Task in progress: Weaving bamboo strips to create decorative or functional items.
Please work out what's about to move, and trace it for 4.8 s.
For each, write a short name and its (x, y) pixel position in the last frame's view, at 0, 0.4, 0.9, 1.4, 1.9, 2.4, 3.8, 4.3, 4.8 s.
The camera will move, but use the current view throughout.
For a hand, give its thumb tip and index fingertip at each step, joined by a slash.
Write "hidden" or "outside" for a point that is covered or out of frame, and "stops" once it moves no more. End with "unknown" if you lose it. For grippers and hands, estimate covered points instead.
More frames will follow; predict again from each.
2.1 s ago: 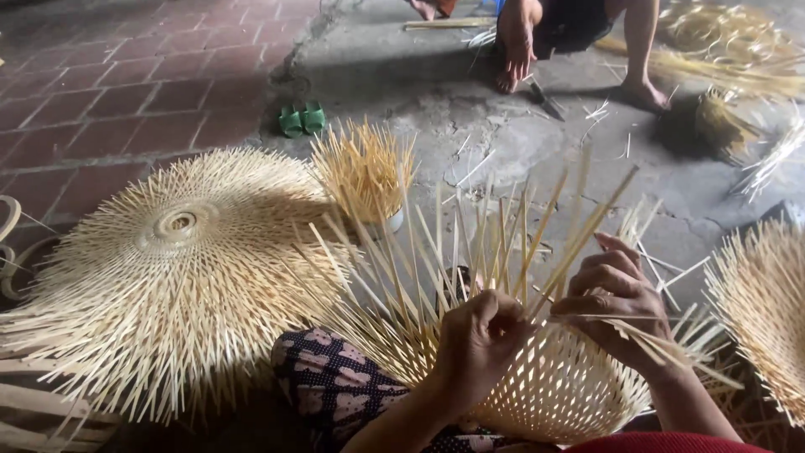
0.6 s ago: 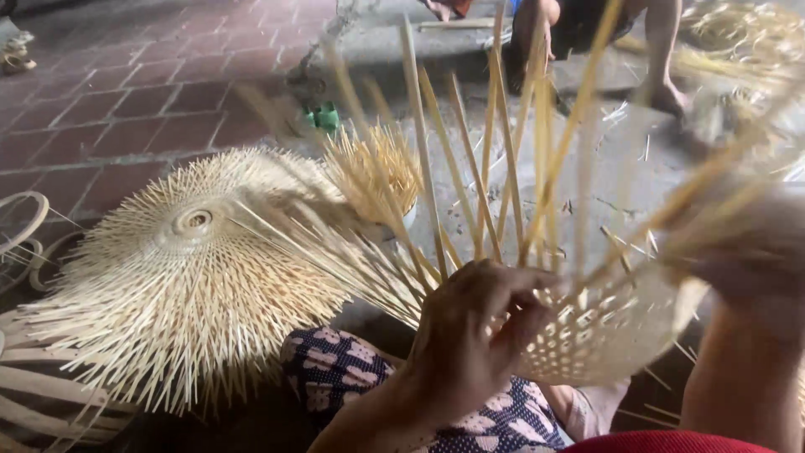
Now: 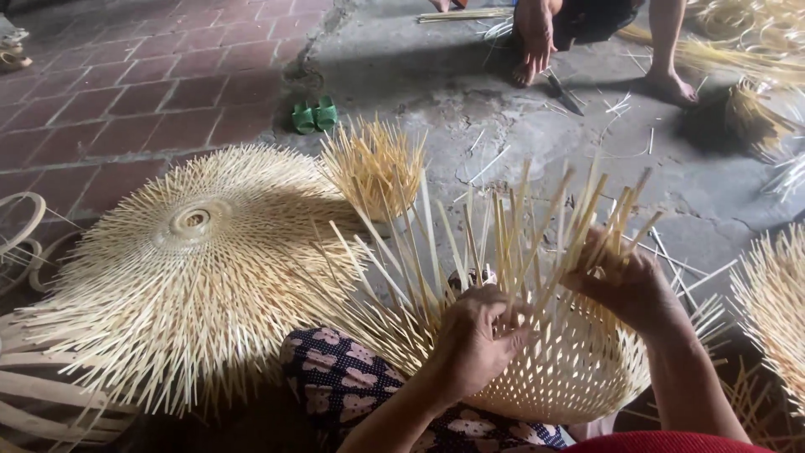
partly woven bamboo basket: (541, 346) (543, 351) (544, 362) (542, 360) (544, 368) (544, 356) (544, 363) (546, 363) (549, 368)
left hand: (534, 333)/(528, 318) (546, 329)/(537, 335) (544, 330)/(536, 331) (545, 328)/(535, 338) (546, 338)/(536, 339) (513, 328)/(515, 302) (542, 321)/(533, 321) (538, 329)/(527, 330) (551, 336)/(541, 337)
right hand: (572, 279)/(586, 239) (570, 296)/(559, 286) (565, 315)/(566, 309) (565, 293)/(564, 285) (570, 321)/(575, 321) (571, 279)/(572, 283) (562, 312)/(572, 312) (562, 309)/(570, 299) (570, 285)/(569, 272)

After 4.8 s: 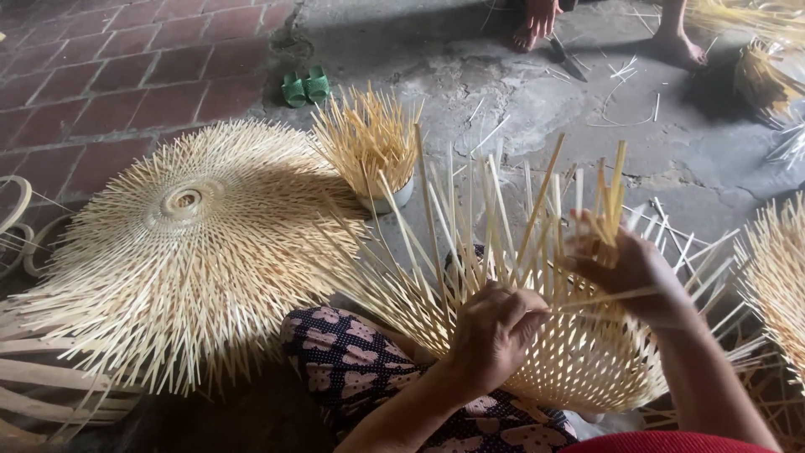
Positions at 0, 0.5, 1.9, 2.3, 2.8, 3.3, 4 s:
partly woven bamboo basket: (548, 342) (552, 344) (535, 331) (533, 334) (543, 334) (551, 341) (548, 341)
left hand: (550, 311)/(540, 312) (553, 320)/(558, 323) (522, 306)/(515, 254) (521, 315)/(522, 306) (540, 315)/(530, 285) (552, 314)/(549, 319) (550, 319)/(551, 311)
right hand: (571, 256)/(570, 243) (553, 284)/(559, 267) (581, 257)/(574, 253) (577, 258)/(571, 250) (572, 255)/(572, 249) (571, 285)/(571, 258) (570, 261)/(581, 256)

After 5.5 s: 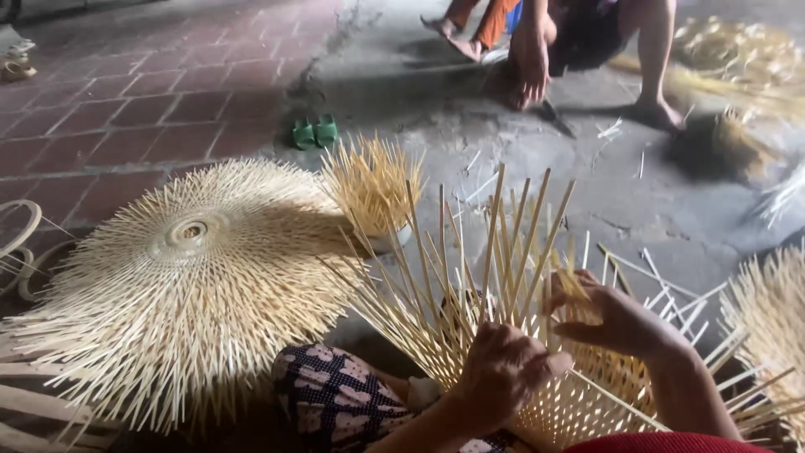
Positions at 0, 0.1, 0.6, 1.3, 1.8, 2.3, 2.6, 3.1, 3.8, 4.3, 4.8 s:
partly woven bamboo basket: (560, 384) (563, 387) (562, 377) (535, 386) (458, 296) (519, 369) (548, 379) (504, 353) (433, 276) (512, 371) (533, 374)
left hand: (559, 369)/(564, 360) (559, 372)/(563, 359) (555, 366)/(557, 359) (543, 371)/(551, 365) (423, 280)/(432, 265) (508, 337)/(499, 332) (528, 351)/(522, 350) (475, 310)/(462, 286) (418, 281)/(398, 261) (490, 319)/(471, 281) (508, 333)/(502, 313)
right hand: (552, 329)/(548, 309) (551, 329)/(548, 317) (538, 323)/(539, 312) (543, 330)/(543, 310) (438, 233)/(425, 217) (541, 320)/(535, 310) (551, 312)/(551, 300) (551, 280)/(544, 263) (454, 182)/(442, 174) (573, 279)/(563, 275) (564, 284)/(564, 296)

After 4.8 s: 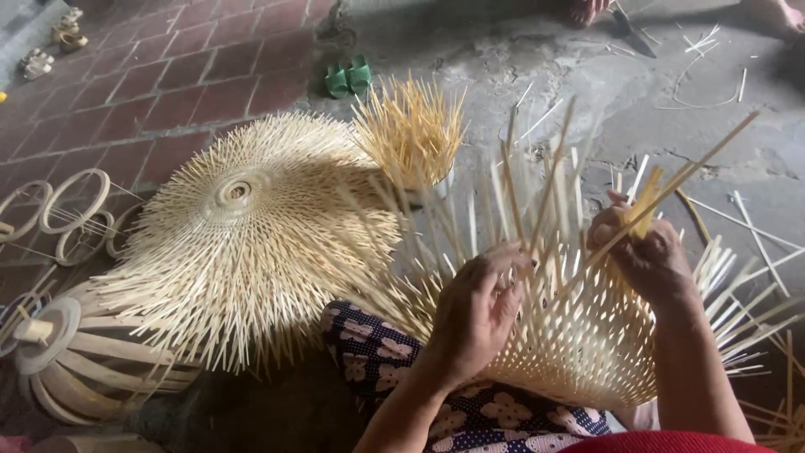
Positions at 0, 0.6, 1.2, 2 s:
partly woven bamboo basket: (556, 330) (568, 325) (565, 337) (567, 344)
left hand: (525, 288)/(518, 268) (554, 317)/(543, 281) (555, 308)/(554, 310) (559, 311)/(564, 312)
right hand: (600, 227)/(599, 241) (592, 235)/(589, 242) (580, 272)/(570, 230) (566, 281)/(563, 272)

